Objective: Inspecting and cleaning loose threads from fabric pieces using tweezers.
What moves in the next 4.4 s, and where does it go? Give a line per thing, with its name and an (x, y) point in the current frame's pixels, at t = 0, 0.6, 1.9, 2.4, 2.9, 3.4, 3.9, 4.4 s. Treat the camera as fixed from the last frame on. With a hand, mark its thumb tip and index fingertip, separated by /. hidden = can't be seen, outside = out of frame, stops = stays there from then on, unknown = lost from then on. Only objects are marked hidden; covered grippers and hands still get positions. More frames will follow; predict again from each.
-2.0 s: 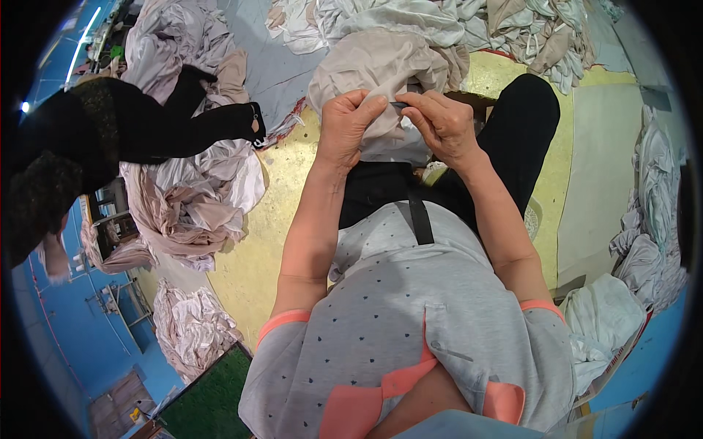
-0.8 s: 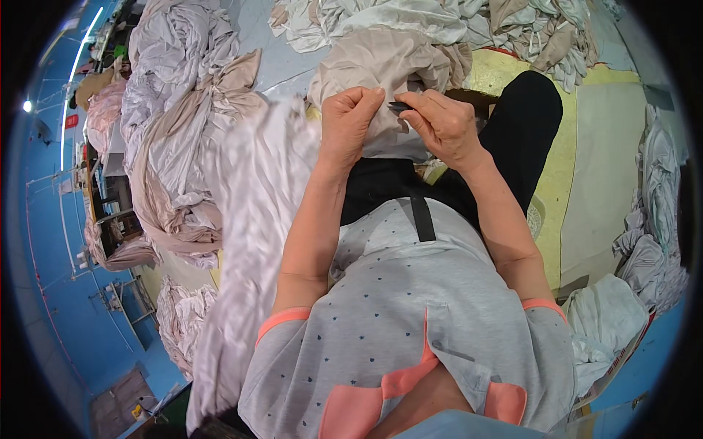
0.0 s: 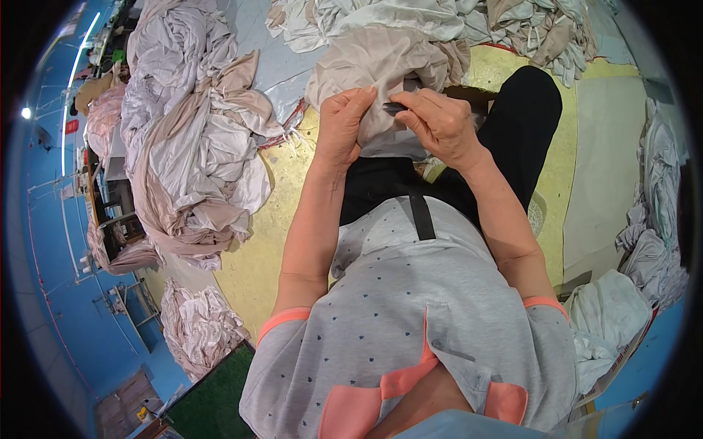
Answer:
beige and white fabric cover: (380, 64) (364, 93) (354, 87) (350, 109) (356, 89) (364, 92) (376, 88) (382, 81)
small black thread snips: (397, 109) (395, 52) outside (319, 69) (480, 71) (447, 96) (436, 96) (468, 12)
left hand: (370, 88)/(382, 95) (329, 120)/(336, 112) (264, 108)/(272, 102) (274, 108)/(284, 102) (261, 115)/(267, 107) (259, 110)/(263, 102) (356, 120)/(355, 112) (364, 137)/(363, 129)
right hand: (402, 114)/(401, 96) (390, 64)/(388, 50) outside (324, 77)/(334, 66) (464, 82)/(469, 80) (443, 102)/(434, 85) (422, 104)/(421, 104) (447, 18)/(447, 21)

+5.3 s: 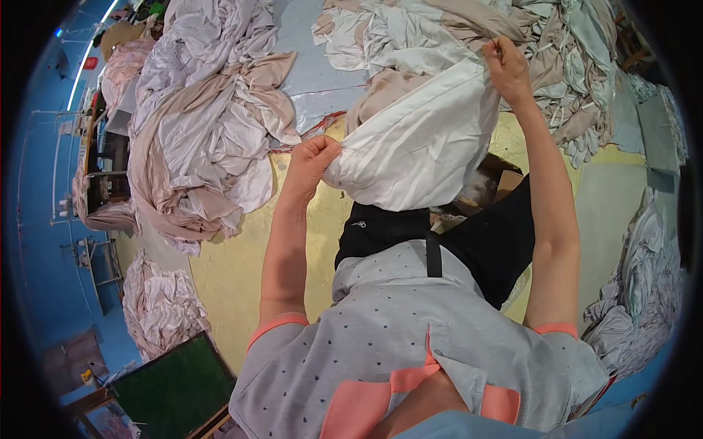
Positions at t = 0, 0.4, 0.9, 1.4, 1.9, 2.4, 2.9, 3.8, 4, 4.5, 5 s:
beige and white fabric cover: (417, 134) (415, 136) (411, 136) (418, 134) (408, 148) (424, 135) (433, 140) (432, 130) (429, 124) (410, 115) (411, 116)
small black thread snips: (497, 48) (489, 56) (497, 58) (510, 63) (393, 117) (514, 118) (547, 136) (548, 83) (502, 52) (411, 139) (406, 139)
left hand: (339, 146)/(339, 153) (340, 137)/(341, 146) (350, 137)/(354, 144) (353, 148)/(355, 153) (353, 141)/(359, 147) (367, 142)/(368, 134) (383, 157)/(384, 149) (381, 163)/(382, 163) (397, 148)/(397, 146) stops
right hand: (484, 45)/(489, 49) (478, 52)/(484, 56) (487, 57)/(490, 59) (497, 60)/(501, 62) (388, 123)/(383, 113) (494, 130)/(498, 132) (529, 142)/(529, 142) (525, 85)/(528, 86) (490, 55)/(496, 51) (420, 148)/(413, 130) (417, 150)/(413, 135)

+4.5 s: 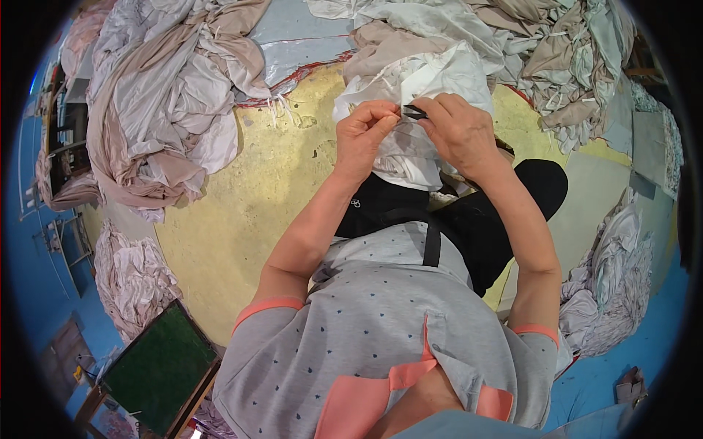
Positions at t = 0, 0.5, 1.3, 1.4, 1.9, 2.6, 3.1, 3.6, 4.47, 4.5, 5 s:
beige and white fabric cover: (415, 82) (416, 84) (417, 102) (417, 102) (417, 102) (435, 88) (431, 95) (453, 114) (470, 144) (472, 146) (475, 165)
small black thread snips: (416, 113) (410, 113) (487, 118) (515, 124) (528, 151) (482, 54) (540, 95) (581, 196) (562, 254) (562, 256) (532, 271)
left hand: (393, 121)/(394, 116) (396, 123)/(397, 118) (443, 186)/(443, 187) (478, 204)/(476, 204) (477, 180)/(477, 176) (427, 94)/(423, 87) (432, 126)/(431, 122) (430, 159)/(439, 154) (373, 176)/(382, 175) (372, 177)/(381, 177) (444, 234)/(444, 236)
right hand: (424, 125)/(420, 104) (421, 127)/(420, 110) (482, 124)/(486, 107) (510, 130)/(515, 114) (519, 146)/(524, 134) (466, 64)/(459, 47) (522, 96)/(520, 89) (562, 185)/(569, 187) (553, 238)/(558, 234) (553, 239)/(557, 235) (536, 253)/(540, 249)

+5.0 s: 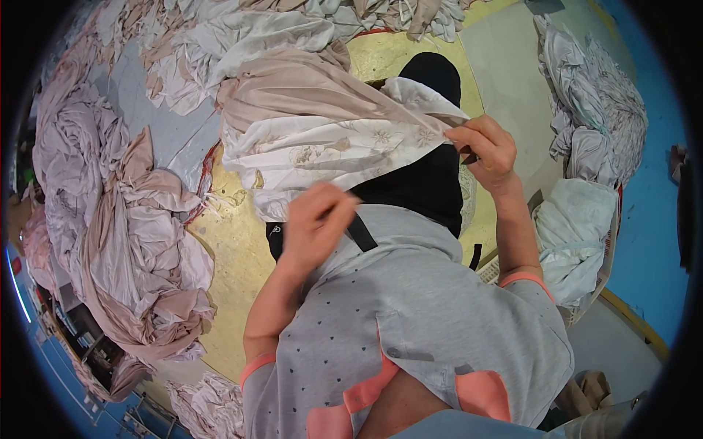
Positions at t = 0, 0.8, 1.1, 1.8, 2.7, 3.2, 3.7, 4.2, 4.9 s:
small black thread snips: (470, 157) (447, 155) (452, 160) (469, 138) (427, 154) (426, 155) (432, 154) (441, 153) (441, 158)
left hand: (350, 200)/(354, 201) (416, 145)/(415, 157) (417, 150)/(418, 158) (409, 153)/(406, 158) (406, 155)/(405, 152) (407, 156)/(405, 153) (408, 156)/(407, 155) (403, 149)/(406, 154) (410, 153)/(407, 162)
right hand: (461, 139)/(455, 132) (436, 164)/(436, 147) (437, 153)/(439, 153) (458, 134)/(460, 133) (430, 161)/(435, 151) (431, 161)/(434, 150) (420, 154)/(423, 145) (433, 153)/(432, 142) (422, 159)/(425, 158)

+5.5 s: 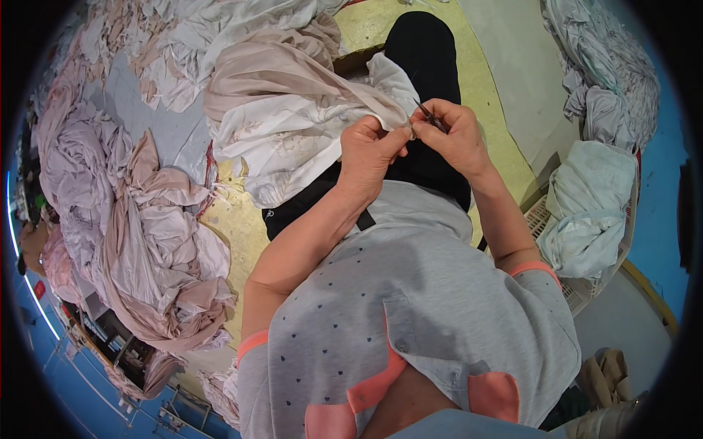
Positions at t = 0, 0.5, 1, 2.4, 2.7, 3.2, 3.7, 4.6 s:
small black thread snips: (432, 119) (430, 122) (429, 125) (423, 131) (424, 132) (425, 132) (440, 120) (409, 144)
left hand: (408, 130)/(401, 131) (410, 136)/(408, 135) (411, 141)/(410, 135) (406, 133)/(405, 130) (405, 133)/(405, 130) (407, 133)/(409, 134) (406, 128)/(408, 130) (353, 135)/(363, 133)
right hand: (416, 125)/(415, 124) (417, 128)/(418, 129) (421, 134)/(421, 134) (424, 139)/(420, 124) (425, 139)/(420, 126) (425, 140)/(422, 126) (427, 134)/(425, 111) (399, 142)/(406, 133)

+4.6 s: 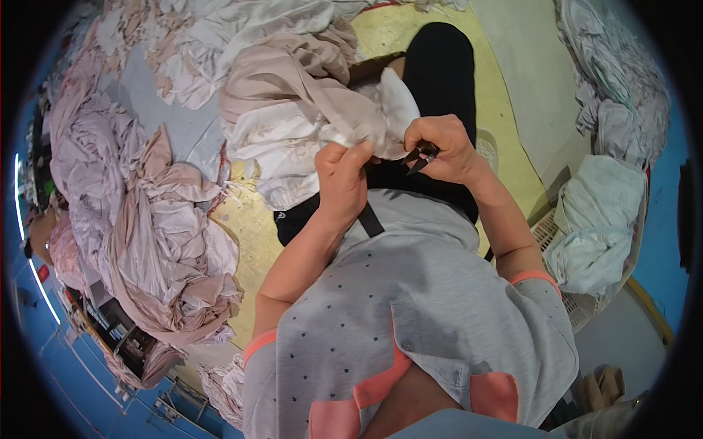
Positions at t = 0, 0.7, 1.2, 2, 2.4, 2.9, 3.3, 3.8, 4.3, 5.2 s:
beige and white fabric cover: (310, 108) (235, 122) (258, 117) (248, 117) (250, 110) (258, 103) (266, 109) (259, 107) (269, 107) (266, 114)
small black thread snips: (421, 156) (379, 99) (382, 108) (269, 144) (272, 121) (276, 114) (297, 100) (293, 121) (303, 118) (369, 81)
left hand: (367, 145)/(377, 143) (174, 175)/(172, 170) (196, 176)/(200, 159) (253, 166)/(257, 167) (258, 157)/(263, 155) (269, 153)/(273, 154) (269, 154)/(271, 152) (281, 152)/(285, 160) (282, 154)/(284, 157) (245, 169)/(245, 168)
right hand: (412, 154)/(419, 146) (387, 84)/(366, 86) (383, 100)/(369, 97) (264, 156)/(259, 148) (264, 140)/(269, 139) (269, 136)/(279, 137) (290, 122)/(300, 127) (280, 136)/(283, 141) (296, 131)/(303, 134) (367, 91)/(362, 85)

